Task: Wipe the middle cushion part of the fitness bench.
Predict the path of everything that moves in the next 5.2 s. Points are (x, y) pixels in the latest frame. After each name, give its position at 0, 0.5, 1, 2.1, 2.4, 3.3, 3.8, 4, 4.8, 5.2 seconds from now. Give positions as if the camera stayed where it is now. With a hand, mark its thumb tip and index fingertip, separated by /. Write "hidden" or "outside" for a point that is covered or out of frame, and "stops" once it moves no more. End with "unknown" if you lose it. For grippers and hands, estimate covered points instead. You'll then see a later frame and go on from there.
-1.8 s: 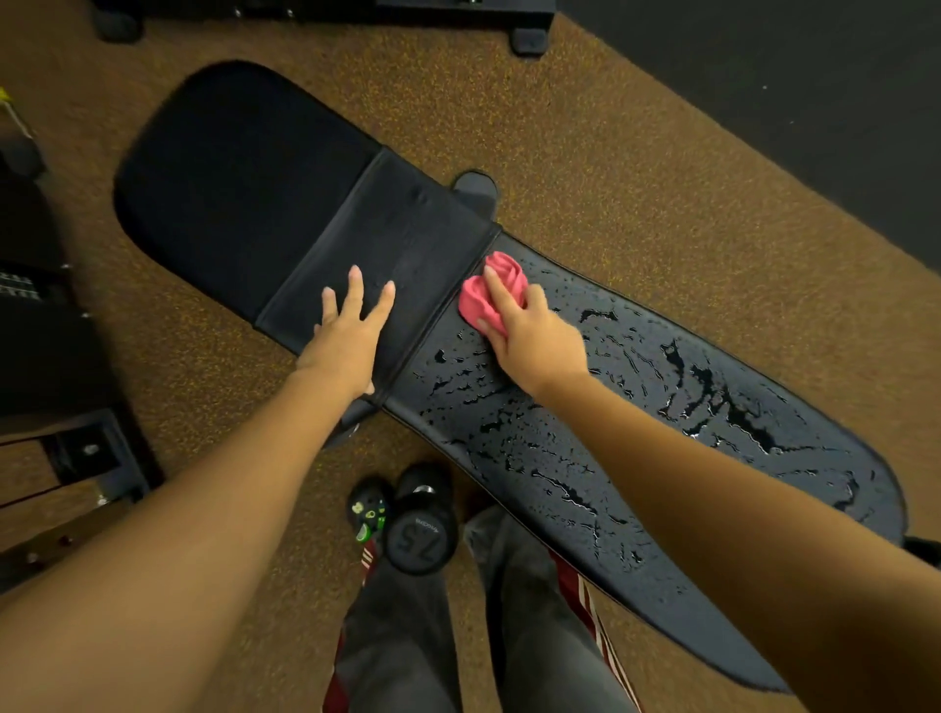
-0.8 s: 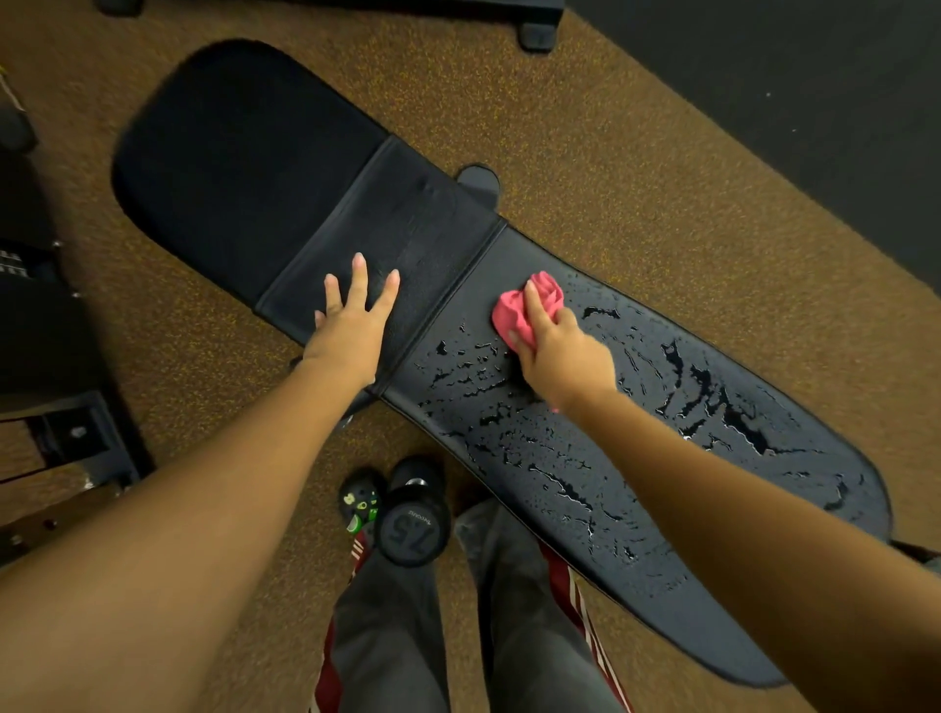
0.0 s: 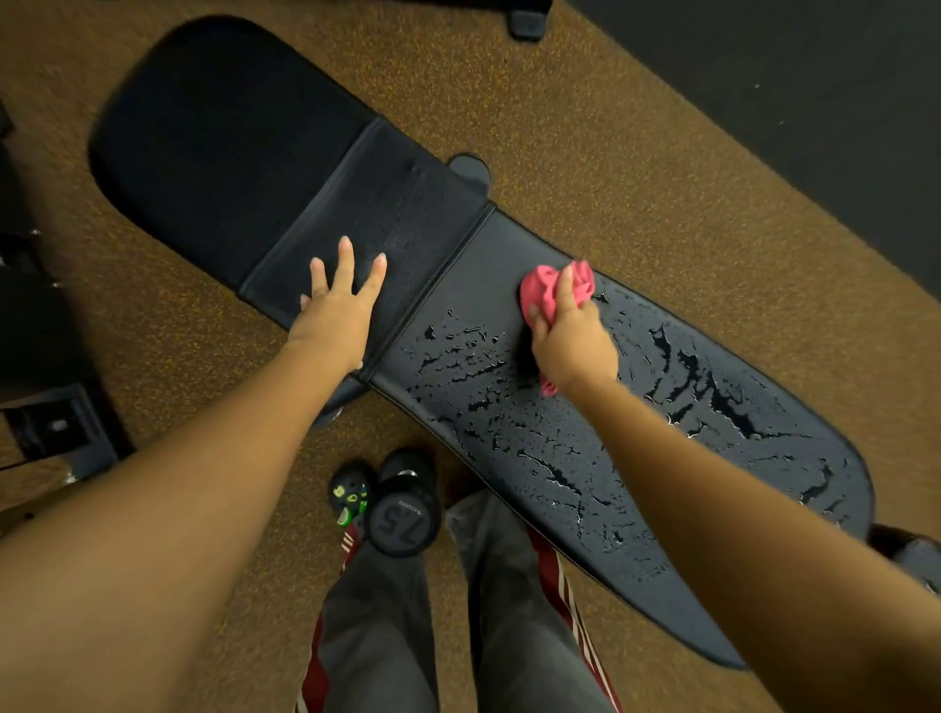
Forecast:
pink cleaning cloth: (556, 295) (573, 283) (469, 322) (467, 322) (448, 409) (517, 363) (484, 334) (538, 375) (486, 375) (457, 377)
left hand: (346, 354)/(376, 250) (353, 359)/(370, 252) (366, 377)/(400, 274) (378, 410)/(357, 333) (428, 413)/(417, 389) (533, 396)/(515, 343) (500, 359)/(480, 311) (543, 407)/(534, 361) (487, 413)/(480, 360) (458, 411)/(449, 357)
right hand: (536, 306)/(570, 262) (558, 284)/(594, 249) (454, 332)/(482, 278) (457, 337)/(471, 283) (420, 396)/(424, 374) (607, 311)/(636, 274) (584, 324)/(613, 285) stops

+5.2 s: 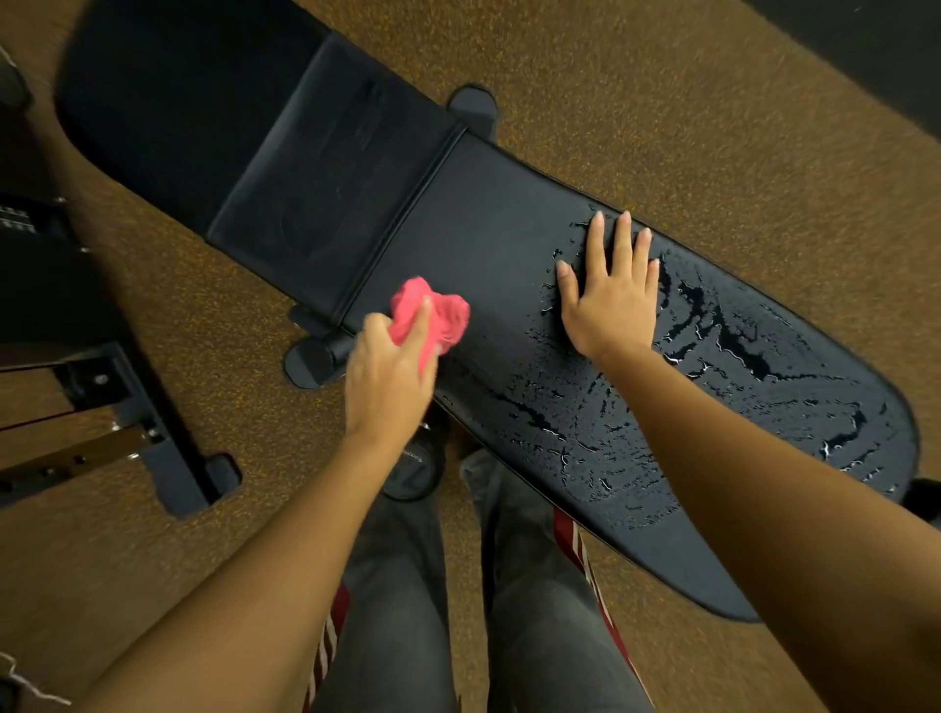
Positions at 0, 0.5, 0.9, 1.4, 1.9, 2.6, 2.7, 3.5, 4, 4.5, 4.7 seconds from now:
pink cleaning cloth: (428, 319) (417, 351) (473, 403) (414, 364) (554, 445) (499, 377) (499, 384) (667, 379) (666, 266) (610, 252) (631, 249)
left hand: (431, 354)/(418, 298) (422, 388)/(409, 326) (480, 445)/(469, 380) (434, 391)/(407, 337) (566, 443)/(541, 398) (469, 339)/(481, 339) (481, 355)/(494, 353) (501, 393)/(473, 343) (478, 358)/(481, 233) stops
right hand: (564, 262)/(602, 213) (565, 262)/(601, 214) (564, 263)/(600, 214) (563, 263)/(601, 216) (592, 263)/(628, 219) (511, 334)/(487, 329) (491, 345)/(487, 333) (667, 352)/(670, 334) (665, 248)/(669, 203) (635, 279)/(607, 225) (659, 278)/(639, 214)

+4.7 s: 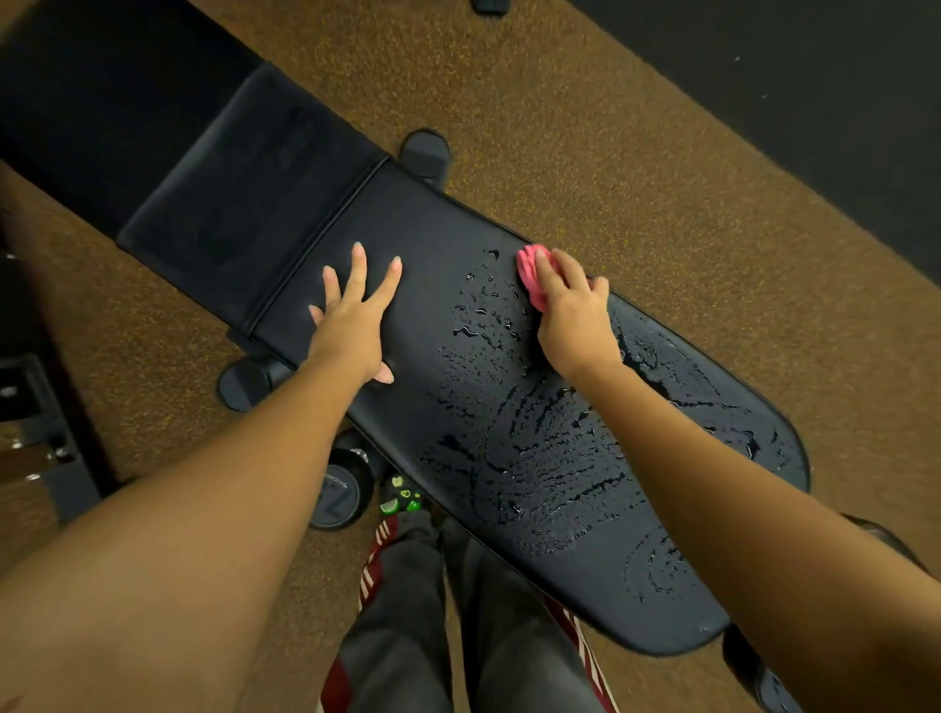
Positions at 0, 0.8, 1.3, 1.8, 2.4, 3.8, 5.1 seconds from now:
pink cleaning cloth: (540, 278) (465, 308) (462, 329) (452, 349) (467, 400) (459, 396) (578, 322)
left hand: (385, 376)/(393, 256) (386, 377)/(393, 257) (385, 379)/(393, 258) (385, 377)/(394, 258) (386, 376)/(394, 258) (388, 379)/(395, 260) (475, 403)/(524, 289)
right hand: (564, 306)/(547, 247) (486, 340)/(463, 278) (489, 358)/(459, 301) (472, 385)/(445, 324) (498, 439)/(459, 384) (484, 424)/(447, 370) (577, 335)/(584, 284)

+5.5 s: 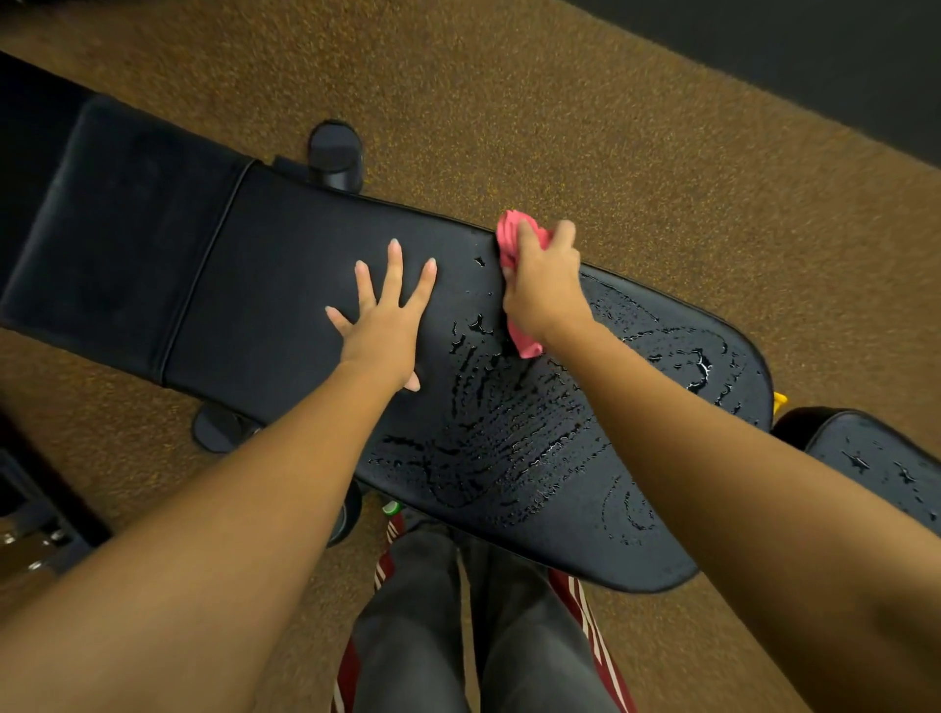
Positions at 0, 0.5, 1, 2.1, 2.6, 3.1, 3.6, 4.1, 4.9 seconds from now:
pink cleaning cloth: (522, 265) (523, 296) (554, 288) (491, 319) (518, 411) (473, 434) (465, 411) (472, 409) (479, 448)
left hand: (414, 388)/(429, 261) (413, 386)/(428, 260) (414, 386)/(429, 259) (415, 387)/(430, 259) (419, 359)/(382, 275) (521, 444)/(466, 374) (473, 438)/(463, 396) (459, 446)/(463, 399) (459, 494)/(475, 446)
right hand: (519, 269)/(523, 228) (533, 313)/(525, 252) (555, 294)/(556, 252) (511, 343)/(489, 288) (500, 402)/(496, 351) (577, 381)/(497, 390) (555, 376)/(575, 340) (552, 397)/(568, 347) (548, 401)/(566, 350)

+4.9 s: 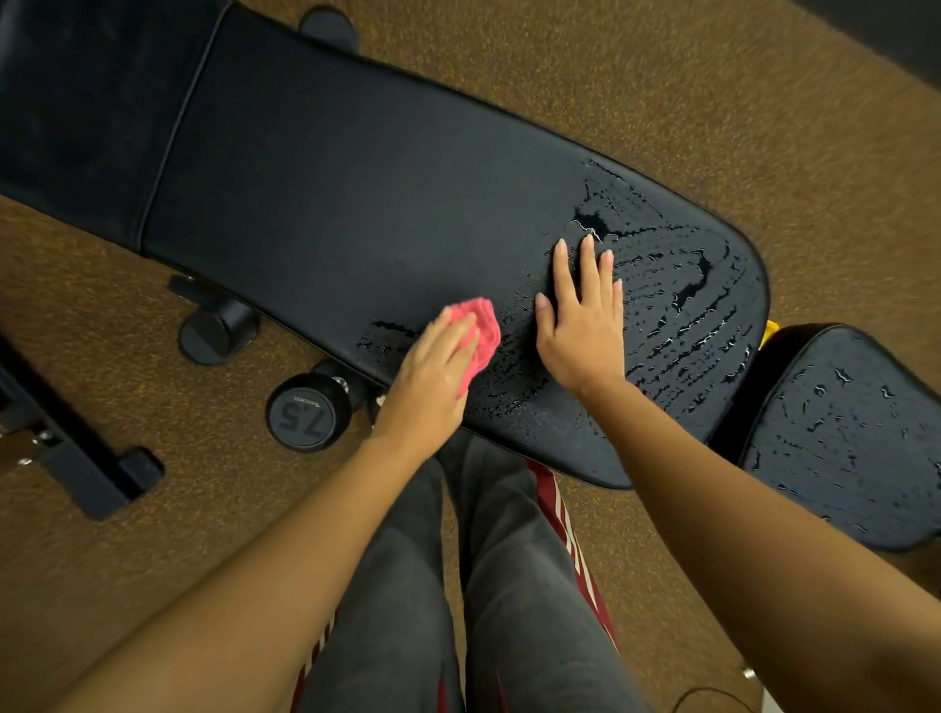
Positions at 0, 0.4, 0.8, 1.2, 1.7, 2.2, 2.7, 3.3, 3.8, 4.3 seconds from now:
pink cleaning cloth: (470, 338) (421, 324) (388, 321) (400, 337) (409, 355) (428, 395) (358, 328) (639, 279) (593, 204) (592, 201)
left hand: (448, 383)/(466, 335) (409, 372)/(415, 321) (384, 368)/(382, 315) (382, 386)/(389, 334) (382, 400)/(396, 345) (391, 446)/(417, 390) (371, 321)/(341, 280) (558, 270)/(544, 207) (482, 289)/(525, 163) (481, 289)/(527, 162)
right hand: (543, 293)/(565, 241) (544, 291)/(566, 242) (544, 292)/(566, 243) (544, 292)/(566, 243) (543, 292)/(565, 243) (543, 293)/(567, 243) (524, 294)/(566, 238) (638, 239)/(634, 228) (590, 193)/(603, 146) (586, 221)/(600, 154)

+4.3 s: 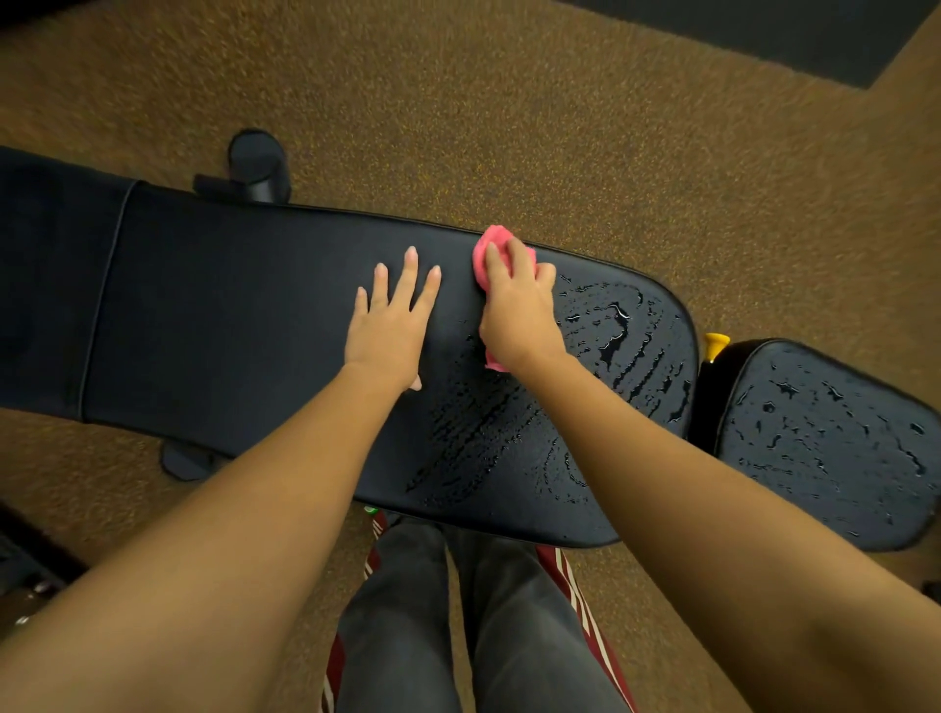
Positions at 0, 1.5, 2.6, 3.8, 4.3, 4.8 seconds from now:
pink cleaning cloth: (500, 282) (522, 358) (494, 406) (526, 452) (510, 484) (500, 503)
left hand: (416, 383)/(430, 262) (417, 381)/(431, 260) (420, 381)/(430, 264) (410, 419)/(413, 317) (377, 478)/(390, 367) (377, 478)/(390, 367)
right hand: (498, 302)/(497, 239) (522, 400)/(507, 334) (493, 450)/(461, 391) (515, 491)/(488, 431) (505, 534)/(462, 481) (496, 550)/(454, 516)

